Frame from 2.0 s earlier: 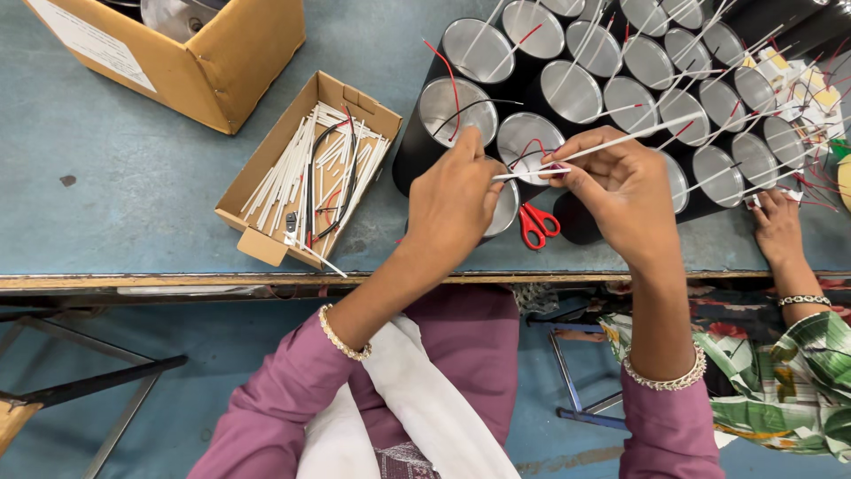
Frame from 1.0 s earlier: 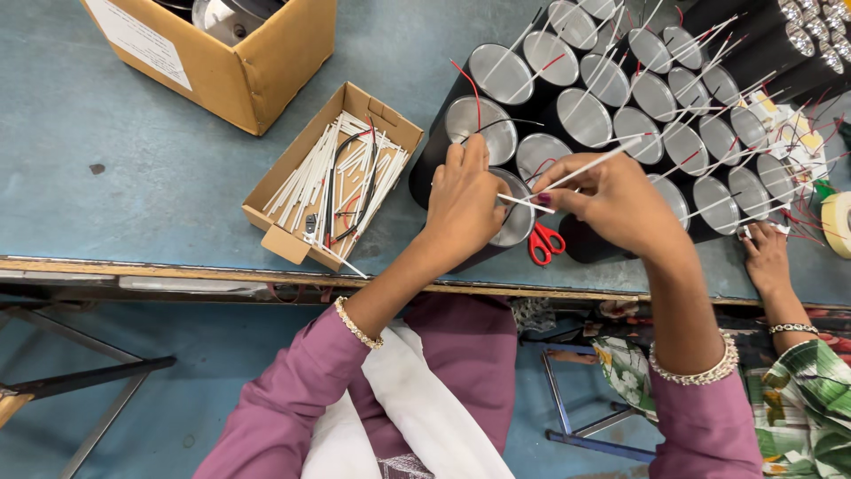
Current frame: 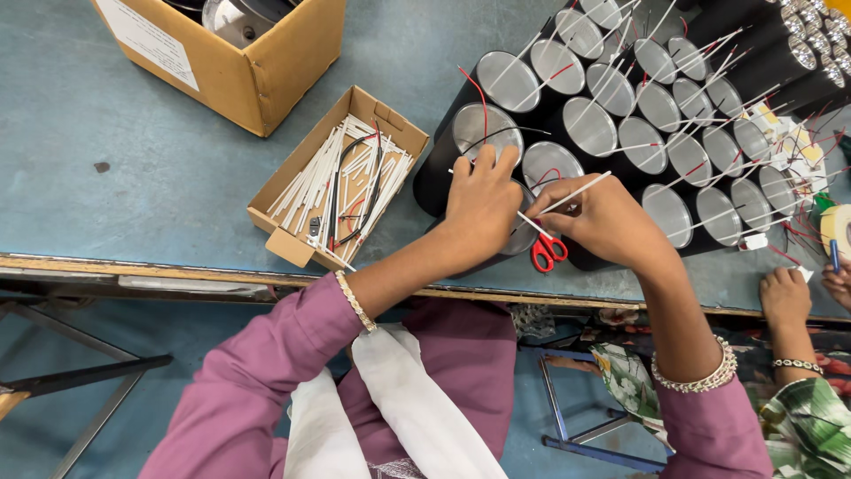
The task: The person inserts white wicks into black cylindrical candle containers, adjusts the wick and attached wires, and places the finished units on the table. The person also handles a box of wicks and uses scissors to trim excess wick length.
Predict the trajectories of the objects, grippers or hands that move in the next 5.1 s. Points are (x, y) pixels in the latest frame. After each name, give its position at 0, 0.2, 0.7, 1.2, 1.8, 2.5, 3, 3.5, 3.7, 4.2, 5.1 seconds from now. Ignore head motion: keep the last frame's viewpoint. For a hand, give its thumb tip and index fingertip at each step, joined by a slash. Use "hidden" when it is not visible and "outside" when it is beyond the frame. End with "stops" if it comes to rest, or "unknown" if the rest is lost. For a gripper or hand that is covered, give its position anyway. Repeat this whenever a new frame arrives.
thin white wick tube: (569, 197) (550, 208) (509, 210) (520, 199) (512, 213) (522, 225) (534, 240) stops
thin white wick tube: (505, 206) (515, 190) (392, 233) (417, 234) (418, 239) (388, 270) (356, 188) (367, 189) (366, 192) (371, 196) (389, 170)
left hand: (501, 219)/(502, 209) (505, 211)/(511, 202) (433, 232)/(438, 208) (431, 243)/(432, 232) (431, 247)/(432, 236) (399, 268)/(425, 275) (376, 179)/(400, 175) (378, 179)/(405, 185) (379, 181)/(407, 188) (386, 185)/(413, 194) (445, 199)/(442, 202)
right hand: (540, 222)/(533, 215) (537, 232)/(529, 229) (517, 228)/(514, 225) (499, 231)/(510, 218) (508, 231)/(511, 226) (600, 195)/(601, 175) (462, 250)/(463, 232) (477, 231)/(475, 227) (476, 237)/(468, 229) (478, 238)/(466, 231) (485, 233)/(476, 231)

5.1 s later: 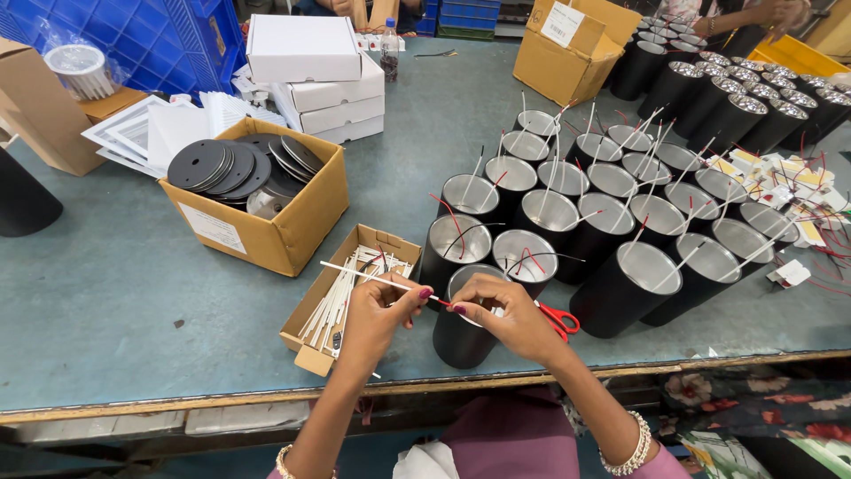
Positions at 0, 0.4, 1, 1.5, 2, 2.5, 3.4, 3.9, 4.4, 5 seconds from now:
black cylindrical container: (469, 319) (469, 319) (469, 319) (469, 319) (469, 319) (469, 319) (469, 319) (469, 319) (469, 319) (475, 303)
thin white wick tube: (379, 279) (419, 251) (471, 249) (513, 243) (500, 259) (491, 267) (467, 284) (459, 286) (460, 291) (445, 285)
left hand: (425, 291)/(426, 294) (463, 282)/(453, 289) (474, 273)/(479, 260) (476, 287)/(477, 274) (468, 298)/(469, 286) (463, 318)/(462, 303) (428, 311)/(445, 307) (423, 319)/(433, 324) (421, 315)/(432, 319) (425, 313)/(429, 317)
right hand: (458, 310)/(455, 311) (465, 301)/(458, 299) (475, 275)/(476, 251) (499, 256)/(493, 249) (483, 275)/(481, 270) (482, 281)/(483, 278) (457, 303)/(468, 298) (463, 306)/(458, 300) (460, 299)/(466, 277) (442, 328)/(520, 303)

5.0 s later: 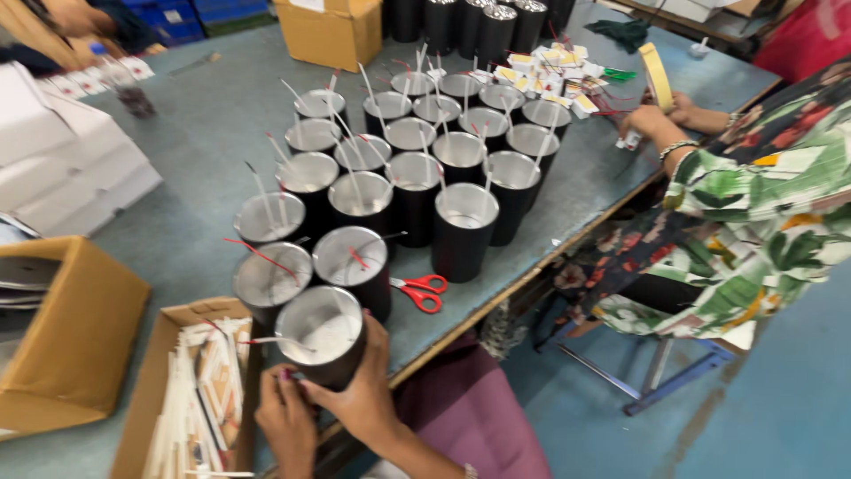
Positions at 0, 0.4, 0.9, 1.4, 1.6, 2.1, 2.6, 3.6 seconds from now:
black cylindrical container: (323, 339) (387, 352) (599, 204) (578, 159) (557, 170) stops
black cylindrical container: (355, 273) (355, 273) (355, 273) (355, 273) (355, 273) (338, 281) (335, 288) (332, 337)
thin white wick tube: (282, 341) (436, 257) (578, 181) hidden hidden hidden hidden hidden
left hand: (285, 373)/(295, 371) (288, 377)/(298, 370) (284, 374)/(293, 370) (294, 378)/(296, 372) (292, 383)/(293, 379) (254, 402)/(250, 389) (165, 422)/(150, 423) (198, 419)/(181, 416)
right hand: (303, 383)/(368, 313) (377, 404)/(408, 317) (563, 228)/(631, 192) (556, 195)/(600, 167) (560, 223)/(583, 194) (348, 321)/(380, 251) (337, 334)/(367, 268) (344, 386)/(361, 313)

